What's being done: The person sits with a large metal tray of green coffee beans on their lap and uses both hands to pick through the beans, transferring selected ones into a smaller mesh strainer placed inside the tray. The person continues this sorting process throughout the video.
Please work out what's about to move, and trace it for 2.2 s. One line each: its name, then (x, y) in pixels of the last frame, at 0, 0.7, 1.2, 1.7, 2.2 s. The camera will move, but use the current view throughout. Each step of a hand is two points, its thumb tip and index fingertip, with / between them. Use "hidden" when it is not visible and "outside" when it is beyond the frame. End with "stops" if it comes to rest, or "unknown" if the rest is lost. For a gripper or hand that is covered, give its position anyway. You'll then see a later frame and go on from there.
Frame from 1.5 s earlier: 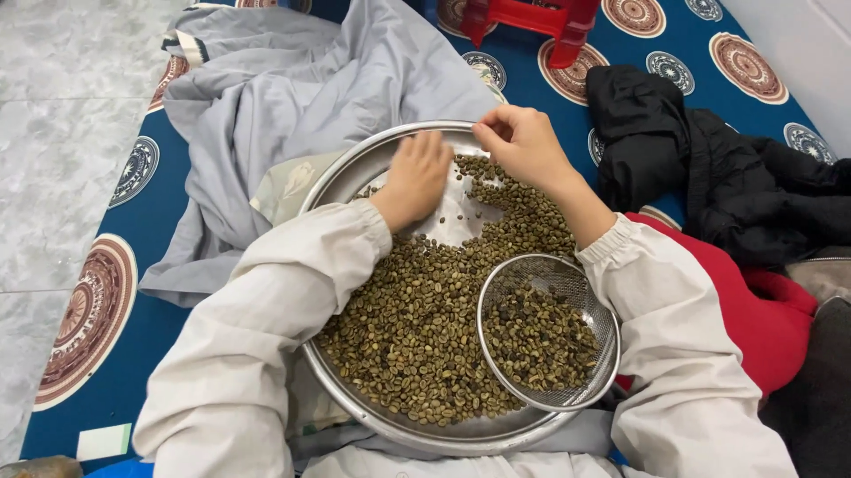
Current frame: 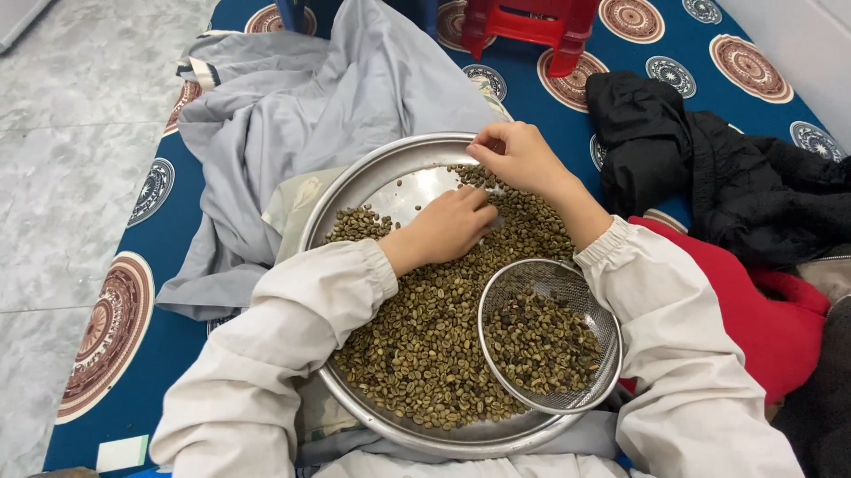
green coffee beans: (425, 319) (414, 317) (413, 314) stops
left hand: (484, 225)/(490, 215) (415, 212)/(412, 192) (388, 211)/(388, 202) (429, 199)/(427, 195) (420, 208)/(420, 206)
right hand: (476, 150)/(476, 152) (497, 162)/(503, 163) (468, 205)/(482, 177) (451, 180)/(452, 178) (445, 209)/(439, 205)

